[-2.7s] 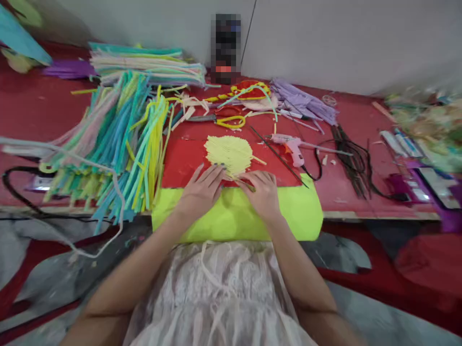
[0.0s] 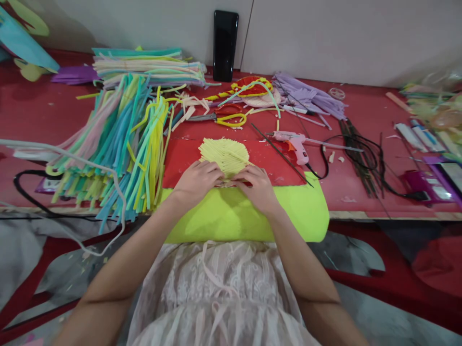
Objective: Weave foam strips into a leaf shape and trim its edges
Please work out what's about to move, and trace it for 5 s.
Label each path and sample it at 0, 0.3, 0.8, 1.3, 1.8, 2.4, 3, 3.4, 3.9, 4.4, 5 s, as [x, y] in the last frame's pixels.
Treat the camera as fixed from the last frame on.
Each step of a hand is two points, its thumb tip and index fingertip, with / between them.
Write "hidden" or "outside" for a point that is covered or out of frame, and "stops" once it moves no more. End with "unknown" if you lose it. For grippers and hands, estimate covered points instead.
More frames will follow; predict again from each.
right hand: [235, 180]/[232, 181] [235, 180]/[232, 181] [235, 178]/[232, 180] [235, 178]/[232, 180] [235, 176]/[232, 179] [233, 175]/[232, 177] [232, 177]/[232, 176] [249, 180]/[236, 177] [253, 163]/[248, 155] [250, 149]/[247, 150] [245, 180]/[236, 175]

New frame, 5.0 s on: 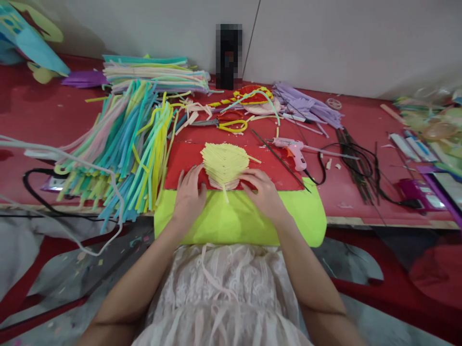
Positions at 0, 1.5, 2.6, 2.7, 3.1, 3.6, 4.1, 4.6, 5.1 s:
pink hot glue gun: [293, 148] [293, 148] [294, 146] [294, 147] [308, 138] [297, 143] [293, 138] [287, 154] [260, 170]
left hand: [202, 184]/[206, 166] [215, 191]/[223, 180] [225, 189]/[228, 187] [225, 188]/[227, 187] [224, 187]/[227, 186] [225, 185]/[227, 184] [224, 185]/[226, 186] stops
right hand: [245, 184]/[237, 178] [238, 182]/[238, 183] [298, 148]/[302, 152] [288, 150]/[296, 152] [301, 147]/[312, 145] [290, 152]/[300, 148] [291, 150]/[300, 146] [275, 166]/[294, 158] [258, 181]/[268, 173]

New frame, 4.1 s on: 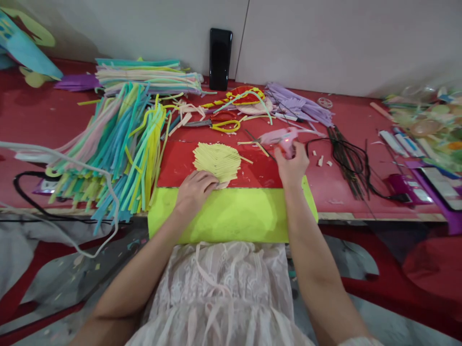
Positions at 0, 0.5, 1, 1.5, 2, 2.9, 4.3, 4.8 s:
pink hot glue gun: [283, 137] [277, 153] [252, 169] [247, 170] [246, 171] [258, 171] [283, 165] [283, 165]
left hand: [217, 184]/[219, 185] [217, 185]/[220, 184] [214, 185]/[219, 186] [210, 187]/[216, 188] [210, 187]/[216, 188] [211, 188]/[216, 188] [219, 185]/[222, 181] [215, 204]/[218, 187]
right hand: [282, 149]/[291, 145] [266, 165]/[284, 156] [250, 180]/[260, 171] [250, 181]/[256, 173] [250, 182]/[254, 174] [261, 182]/[265, 175] [236, 181]/[232, 178] [235, 179]/[233, 179]

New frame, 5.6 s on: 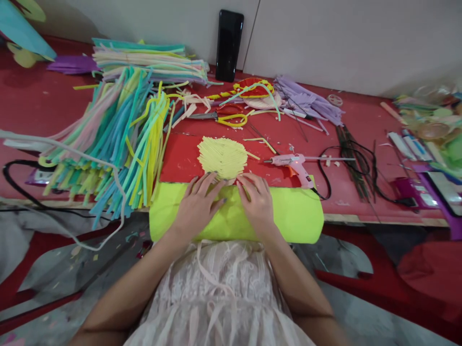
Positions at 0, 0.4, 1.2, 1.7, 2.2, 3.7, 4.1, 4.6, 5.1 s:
left hand: [221, 199]/[225, 182] [222, 199]/[226, 182] [214, 186]/[218, 178] [219, 180]/[222, 178] [219, 178]/[222, 176] [221, 180]/[224, 177] [219, 180]/[224, 176] [225, 199]/[229, 179] [228, 199]/[229, 181]
right hand: [240, 186]/[236, 177] [238, 190]/[233, 178] [239, 190]/[233, 178] [238, 190]/[233, 178] [239, 189]/[233, 177] [246, 177]/[240, 175] stops

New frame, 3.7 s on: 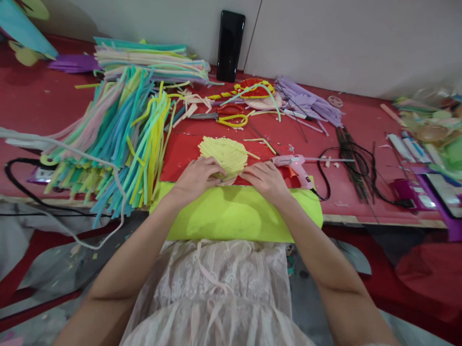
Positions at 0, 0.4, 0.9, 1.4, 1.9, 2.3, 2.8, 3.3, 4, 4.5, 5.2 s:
left hand: [221, 180]/[224, 177] [219, 180]/[224, 176] [225, 199]/[229, 179] stops
right hand: [247, 177]/[240, 175] [246, 178]/[239, 176] [247, 179]/[239, 176] [247, 178]/[240, 176] [247, 179]/[240, 176] [247, 179]/[239, 176] [246, 178]/[240, 176] [251, 178]/[242, 173] [241, 194]/[237, 181] [242, 190]/[235, 180] [231, 178]/[227, 177]

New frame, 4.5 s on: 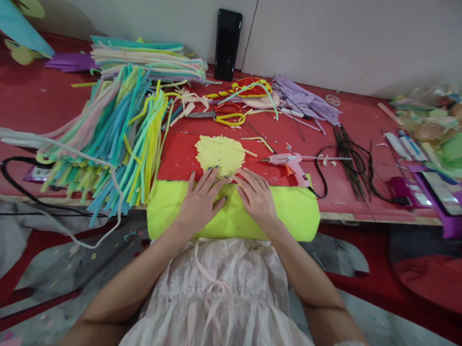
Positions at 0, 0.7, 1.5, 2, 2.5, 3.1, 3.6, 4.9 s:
pink hot glue gun: [290, 161] [290, 161] [290, 161] [290, 161] [292, 162] [302, 158] stops
short bent pale yellow strip: [260, 138] [260, 138] [260, 138] [260, 138] [260, 138] [260, 138] [256, 137] [249, 146]
left hand: [224, 197]/[226, 180] [222, 197]/[225, 178] [223, 197]/[226, 179] [223, 197]/[225, 180] [224, 197]/[227, 179] [210, 158]/[212, 142] [199, 143]/[199, 136] [204, 146]/[198, 142]
right hand: [239, 188]/[232, 178] [228, 176]/[224, 175] [228, 175]/[227, 176] [249, 161]/[248, 161] [294, 168]/[300, 161] [306, 162]/[311, 157] [260, 138]/[255, 137] [242, 152]/[243, 152]

